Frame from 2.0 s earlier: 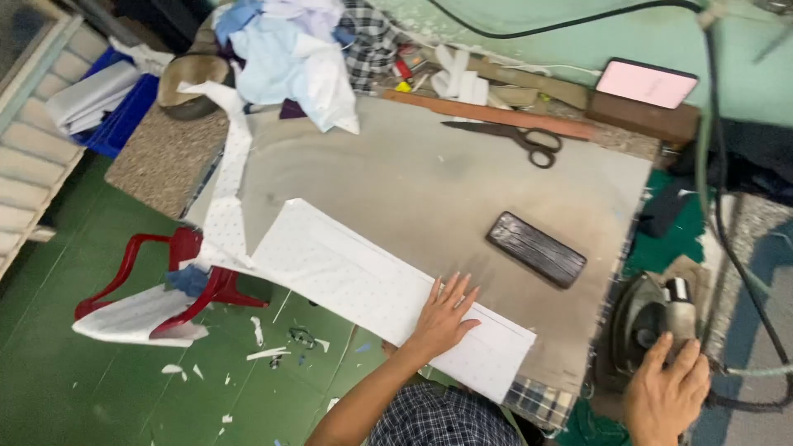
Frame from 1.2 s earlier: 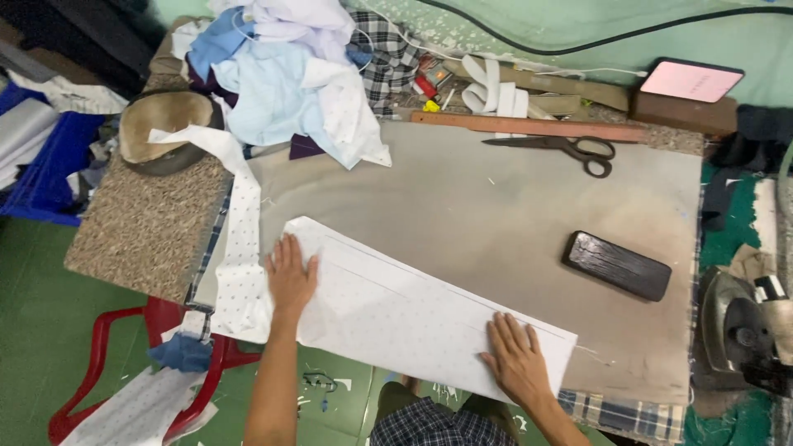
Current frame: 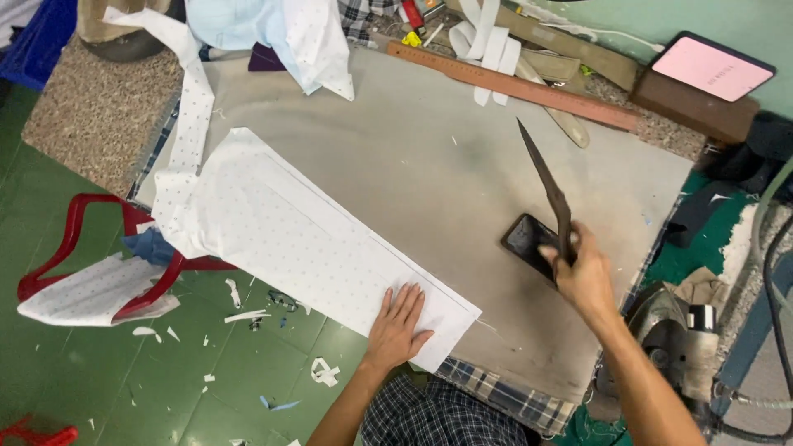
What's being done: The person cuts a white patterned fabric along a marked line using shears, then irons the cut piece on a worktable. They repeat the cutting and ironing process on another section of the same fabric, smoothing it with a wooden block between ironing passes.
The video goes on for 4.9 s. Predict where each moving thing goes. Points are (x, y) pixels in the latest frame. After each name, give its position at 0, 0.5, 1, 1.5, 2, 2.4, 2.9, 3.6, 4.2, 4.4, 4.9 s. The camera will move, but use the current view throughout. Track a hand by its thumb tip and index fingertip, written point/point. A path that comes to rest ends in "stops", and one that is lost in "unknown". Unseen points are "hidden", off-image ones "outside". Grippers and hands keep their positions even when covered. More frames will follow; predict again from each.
white patterned fabric: (310, 248) (313, 255) (299, 263) (308, 257) (306, 258) (327, 278) (332, 275) (341, 276) stops
large dark shears: (558, 202) (460, 395) (432, 395) (449, 389) (564, 386) (568, 389) (541, 381) (525, 373) (507, 361) (501, 354) (486, 345)
left hand: (434, 331)/(423, 293) (423, 339)/(424, 301) (419, 344)/(422, 306) (423, 341)/(422, 302) (444, 354)/(425, 319) (470, 393)/(434, 361) (469, 347)/(455, 333) (468, 349)/(468, 349) stops
right hand: (544, 249)/(571, 225) (440, 432)/(440, 417) (413, 417)/(404, 409) (433, 408)/(424, 394) (569, 429)/(568, 428) (595, 423)/(589, 413) (577, 406)/(561, 415) (549, 406)/(545, 406) (532, 399)/(527, 392) (525, 394)/(525, 388) (508, 384)/(509, 376)

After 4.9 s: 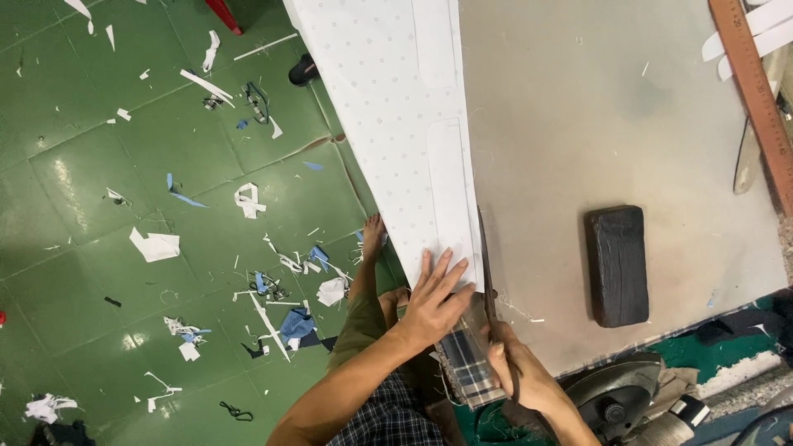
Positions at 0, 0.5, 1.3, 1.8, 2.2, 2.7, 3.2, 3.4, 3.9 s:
white patterned fabric: (400, 102) (399, 102) (397, 101) (396, 99) (395, 100) (394, 99) (394, 98) (394, 98) (384, 97)
large dark shears: (491, 295) (489, 278) (482, 247) (491, 278) (479, 244) (480, 243) (481, 246) (483, 244) (474, 203)
right hand: (494, 346)/(476, 334) (490, 327)/(476, 327) (475, 293)/(464, 290) (503, 323)/(491, 339) (482, 292)/(461, 287) (483, 288)/(460, 281) (470, 293)/(471, 293) (481, 291)/(475, 305) (472, 246)/(465, 265)

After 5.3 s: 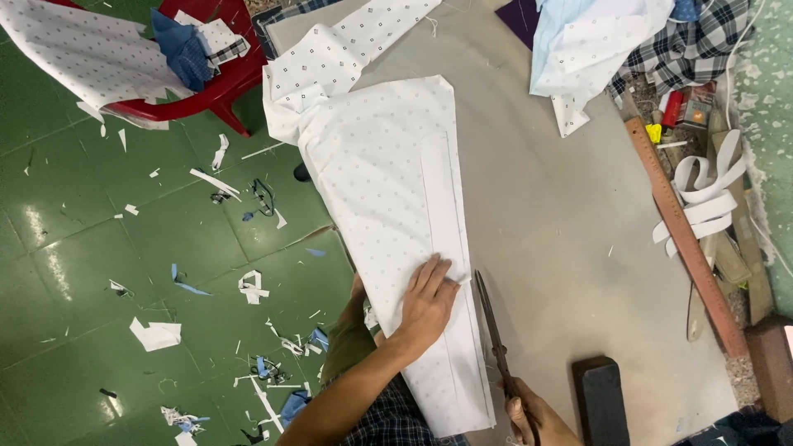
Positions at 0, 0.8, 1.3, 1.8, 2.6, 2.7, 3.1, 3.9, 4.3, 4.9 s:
white patterned fabric: (409, 248) (410, 250) (408, 247) (410, 244) (405, 246) (405, 247) (403, 247) (400, 232) (412, 251) (405, 224)
large dark shears: (499, 351) (476, 302) (473, 275) (471, 252) (465, 213) (464, 212) (461, 186) (479, 189) (568, 336) (469, 231)
left hand: (457, 284)/(452, 286) (455, 286)/(452, 288) (453, 287)/(450, 289) (450, 285)/(447, 288) (449, 286)/(445, 287) (449, 285)/(444, 288) (447, 283)/(444, 287) (454, 289)/(452, 283) (460, 297)/(459, 286) (416, 203)/(413, 165)
right hand: (511, 395)/(491, 383) (483, 342)/(469, 346) (477, 314)/(463, 315) (476, 293)/(469, 310) (461, 250)/(451, 257) (462, 248)/(455, 264) (457, 221)/(457, 245) (475, 217)/(487, 247) (548, 361)/(536, 374) (452, 265)/(467, 278)

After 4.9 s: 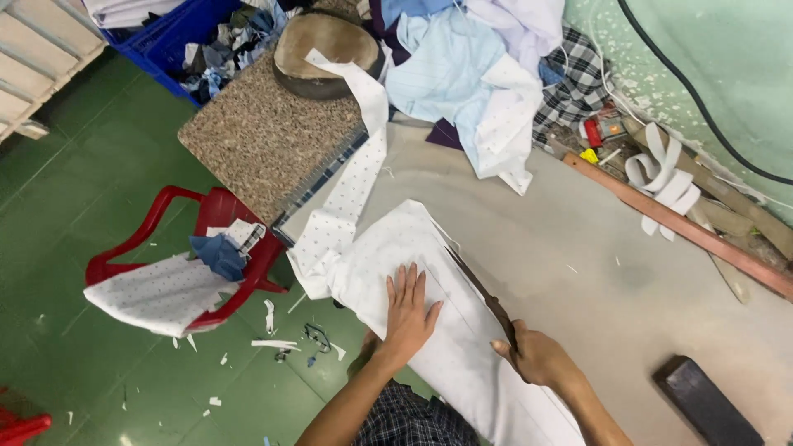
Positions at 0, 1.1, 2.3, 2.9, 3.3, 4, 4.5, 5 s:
white patterned fabric: (440, 322) (468, 344) (465, 353) (468, 354) (460, 348) outside (620, 254) (530, 282)
large dark shears: (492, 304) (695, 425) (750, 391) stops
left hand: (441, 302)/(424, 273) (459, 317)/(450, 281) (458, 283)/(468, 255) (425, 245)/(439, 213) (406, 248)/(392, 246) outside (390, 161)/(393, 169) (359, 242)/(371, 244)
right hand: (493, 339)/(513, 342) (605, 426)/(635, 405) outside (556, 445)/(588, 436) (531, 429)/(566, 406) outside (710, 438)/(700, 430) (572, 445)/(570, 429)

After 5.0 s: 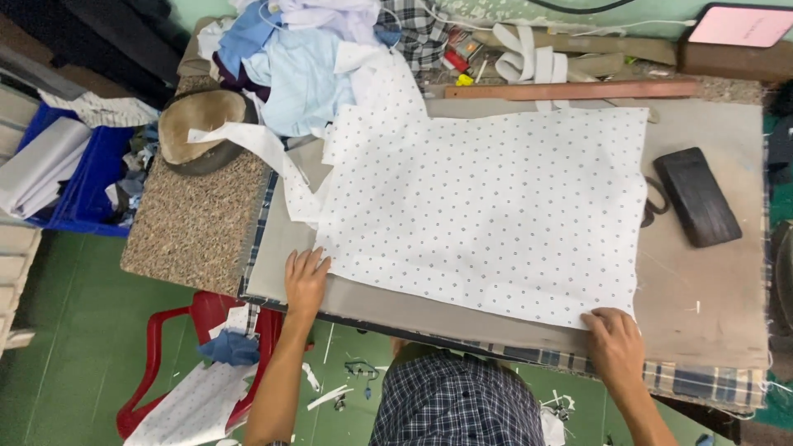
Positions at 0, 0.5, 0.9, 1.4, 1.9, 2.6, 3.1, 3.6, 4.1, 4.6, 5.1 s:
white patterned fabric: (477, 211) (477, 220) (470, 221) (472, 214) (464, 217) (478, 220) (477, 223) (463, 216) (461, 219) (468, 224) (468, 224)
steam iron: (783, 279) (783, 279) (783, 279) (783, 279) (783, 279) (783, 279) (783, 279) (783, 279) (783, 279) (783, 279) outside
left hand: (317, 263)/(328, 258) (308, 286)/(320, 273) (303, 270)/(311, 263) (422, 295)/(411, 265) (461, 308)/(456, 275) (470, 316)/(464, 278) (364, 268)/(346, 243) (435, 290)/(422, 254) (435, 289)/(425, 254) (520, 345)/(495, 316) (563, 383)/(532, 354)
right hand: (596, 325)/(585, 312) (591, 344)/(586, 328) (592, 329)/(586, 320) (532, 306)/(545, 282) (508, 307)/(520, 281) (515, 302)/(524, 269) (505, 295)/(515, 263) (502, 294)/(512, 263) (504, 291)/(518, 260) (767, 328)/outside outside

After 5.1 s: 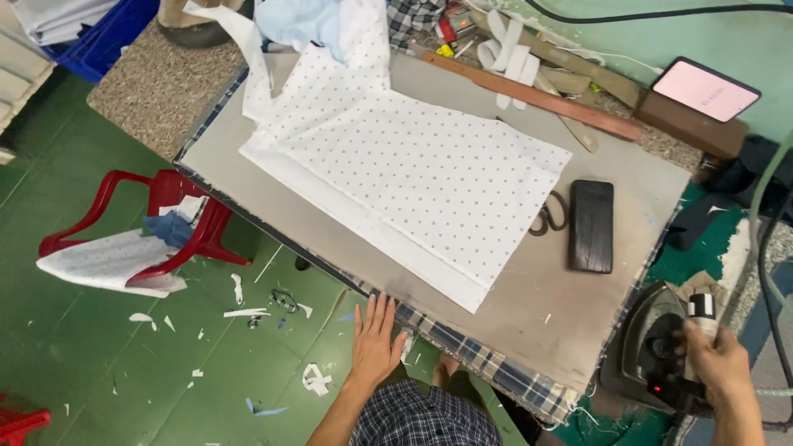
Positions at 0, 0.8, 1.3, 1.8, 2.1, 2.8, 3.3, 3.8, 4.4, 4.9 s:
white patterned fabric: (396, 180) (409, 172) (396, 162) (393, 154) (387, 146) (401, 154) stops
steam iron: (669, 344) (456, 287) (412, 259) (354, 215) (303, 185) (257, 155) (249, 151) (307, 196) (468, 291) (456, 285)
left hand: (407, 332)/(393, 299) (354, 238)/(352, 205) (291, 193)/(290, 166) (286, 190)/(283, 165) (266, 174)/(261, 154) (230, 165)/(207, 145) (231, 164)/(204, 144) (285, 189)/(271, 161) (482, 202)/(491, 168) (562, 246)/(615, 256)
right hand: (692, 325)/(699, 329) (450, 282)/(464, 266) (401, 257)/(425, 247) (337, 210)/(364, 202) (286, 181)/(311, 173) (235, 144)/(260, 132) (221, 135)/(247, 125) (283, 181)/(308, 179) (435, 287)/(451, 285) (438, 285)/(450, 281)

